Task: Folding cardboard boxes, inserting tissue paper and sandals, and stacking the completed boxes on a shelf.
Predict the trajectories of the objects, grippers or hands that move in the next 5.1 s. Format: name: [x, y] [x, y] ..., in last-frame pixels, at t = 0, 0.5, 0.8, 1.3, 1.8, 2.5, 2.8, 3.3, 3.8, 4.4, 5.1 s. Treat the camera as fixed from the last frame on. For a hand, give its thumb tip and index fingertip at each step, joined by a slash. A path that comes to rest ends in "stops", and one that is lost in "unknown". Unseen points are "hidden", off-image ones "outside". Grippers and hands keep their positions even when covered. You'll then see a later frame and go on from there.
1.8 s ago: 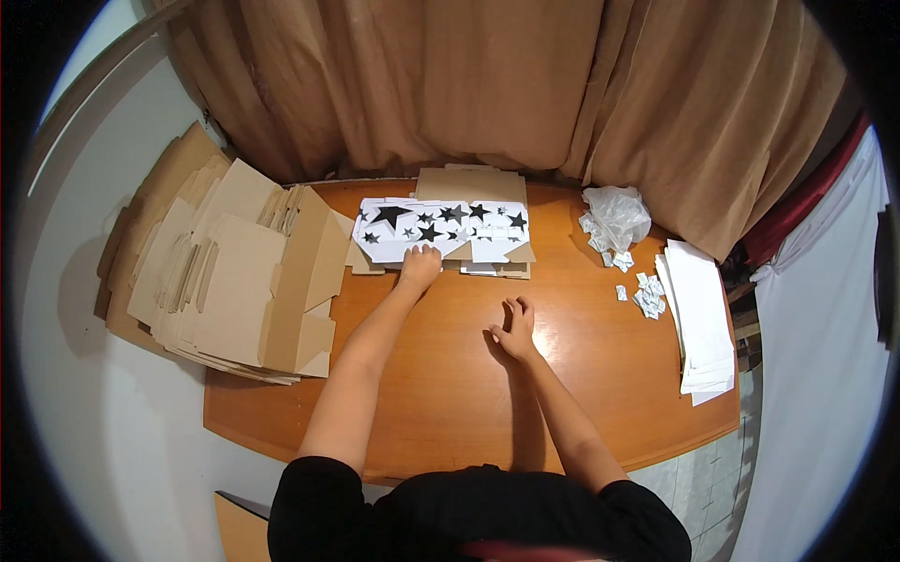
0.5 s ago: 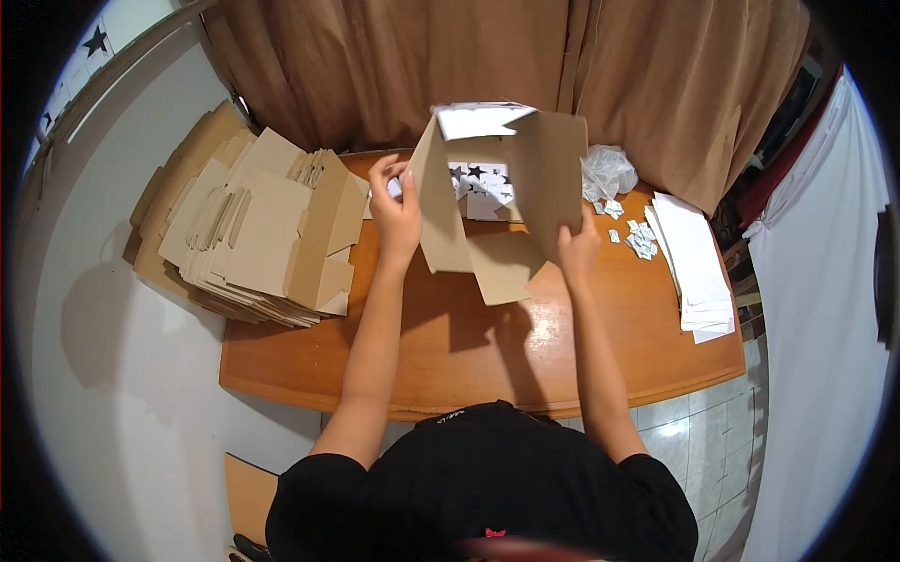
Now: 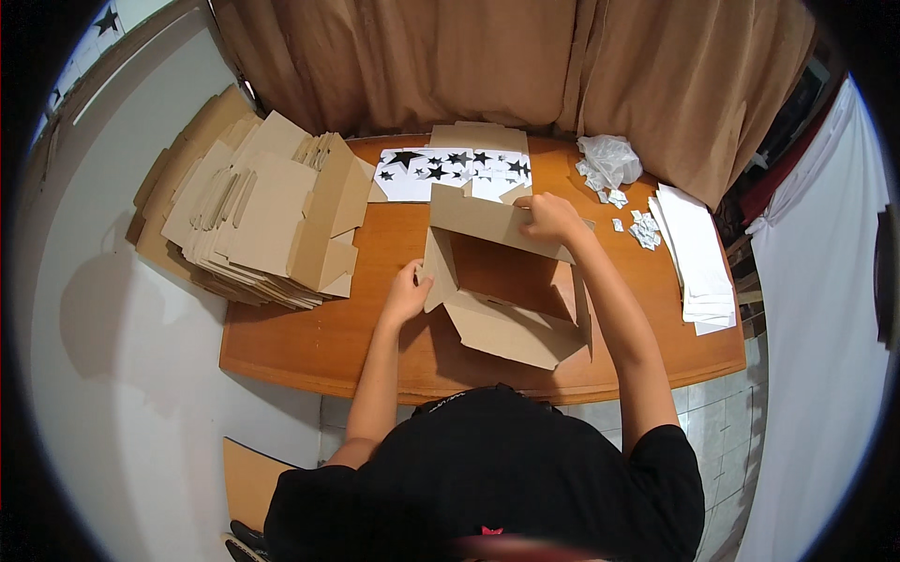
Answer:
left hand: [433, 279]/[425, 261] [412, 263]/[404, 245] [464, 289]/[422, 261] [472, 303]/[428, 248] [471, 298]/[459, 261] [487, 342]/[460, 276] [488, 351]/[464, 280] [443, 287]/[405, 256] [497, 338]/[482, 296] [479, 352]/[483, 311] [476, 288]/[453, 260]
right hand: [528, 225]/[520, 206] [547, 261]/[552, 255] [579, 268]/[588, 260] [586, 278]/[593, 253] [577, 294]/[594, 274] [578, 288]/[583, 273] [550, 300]/[574, 264] [540, 295]/[573, 254] [540, 294]/[570, 256] [546, 283]/[575, 255] [549, 296]/[578, 263]

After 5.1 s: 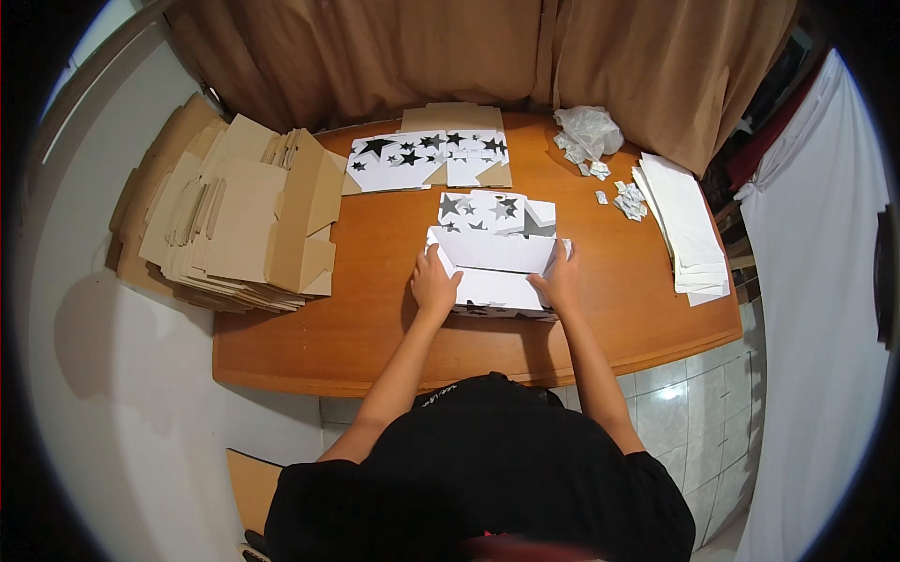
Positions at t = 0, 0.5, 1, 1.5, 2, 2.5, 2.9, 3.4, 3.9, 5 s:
star-patterned cardboard shoe box: [496, 264] [494, 265] [491, 207] [510, 240] [537, 244] [558, 236] stops
white tissue paper sheet: [685, 219] [685, 219] [685, 219] [685, 219] [685, 219] [685, 219] [685, 219] [685, 217] [648, 184] [497, 243]
left hand: [458, 273]/[432, 246] [449, 288]/[429, 281] [508, 283]/[493, 249] [527, 307]/[527, 288] [480, 277]/[463, 256] [550, 270]/[544, 246] [639, 285]/[640, 267] [637, 266]/[633, 252] [522, 298]/[513, 278] [458, 288]/[460, 280]
right hand: [534, 275]/[562, 239] [538, 265]/[570, 242] [549, 262]/[549, 253] [573, 268]/[571, 264] [596, 267]/[595, 259] [655, 262]/[655, 260] [672, 262]/[674, 254] [681, 242]/[683, 245] [609, 198]/[616, 184] [478, 262]/[479, 260]

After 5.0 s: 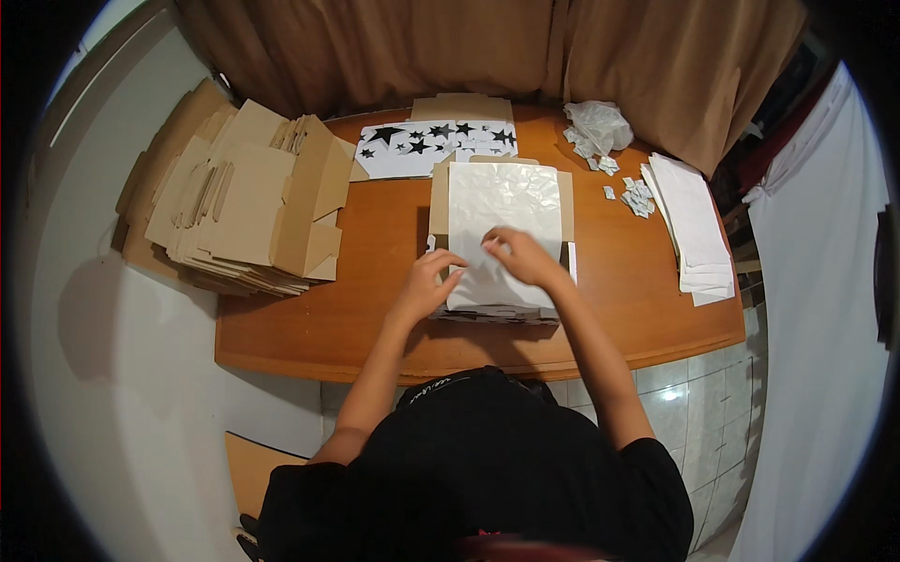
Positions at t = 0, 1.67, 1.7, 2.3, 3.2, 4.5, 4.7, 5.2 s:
white tissue paper sheet: [503, 232] [459, 222] stops
black flip-flop sandal: hidden outside outside outside outside [287, 499] [279, 481] [305, 357]
black flip-flop sandal with patterned strap: hidden [277, 538] [277, 538] [277, 538] [278, 535] [295, 491] [303, 453] [461, 306]
left hand: [463, 274]/[465, 267] [413, 344]/[382, 329] [412, 356]/[382, 343] [395, 522]/[384, 521] [324, 557]/outside [321, 511]/[312, 510] [310, 493]/[313, 477] [342, 393]/[335, 364]
right hand: [484, 250]/[485, 248] [513, 266]/[522, 242] [509, 272]/[517, 247] [380, 493]/[369, 495] [315, 537]/[303, 515] [327, 470]/[318, 460] [349, 420]/[342, 412] [552, 244]/[528, 249]

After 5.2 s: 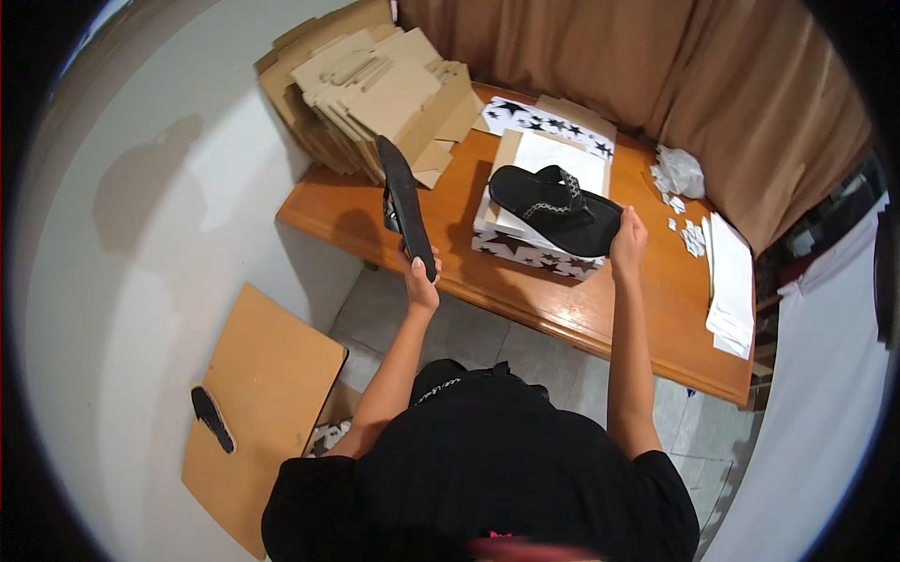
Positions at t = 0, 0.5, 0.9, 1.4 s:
black flip-flop sandal: [404, 207] [467, 139] [498, 148] [506, 143]
black flip-flop sandal with patterned strap: [555, 209] [555, 210] [543, 221] [540, 227]
left hand: [413, 256]/[414, 237] [469, 197]/[450, 176] [487, 199]/[470, 175] [490, 201]/[473, 170]
right hand: [628, 207]/[607, 208] [617, 188]/[600, 198] [602, 211]/[587, 219] [583, 218]/[579, 222]

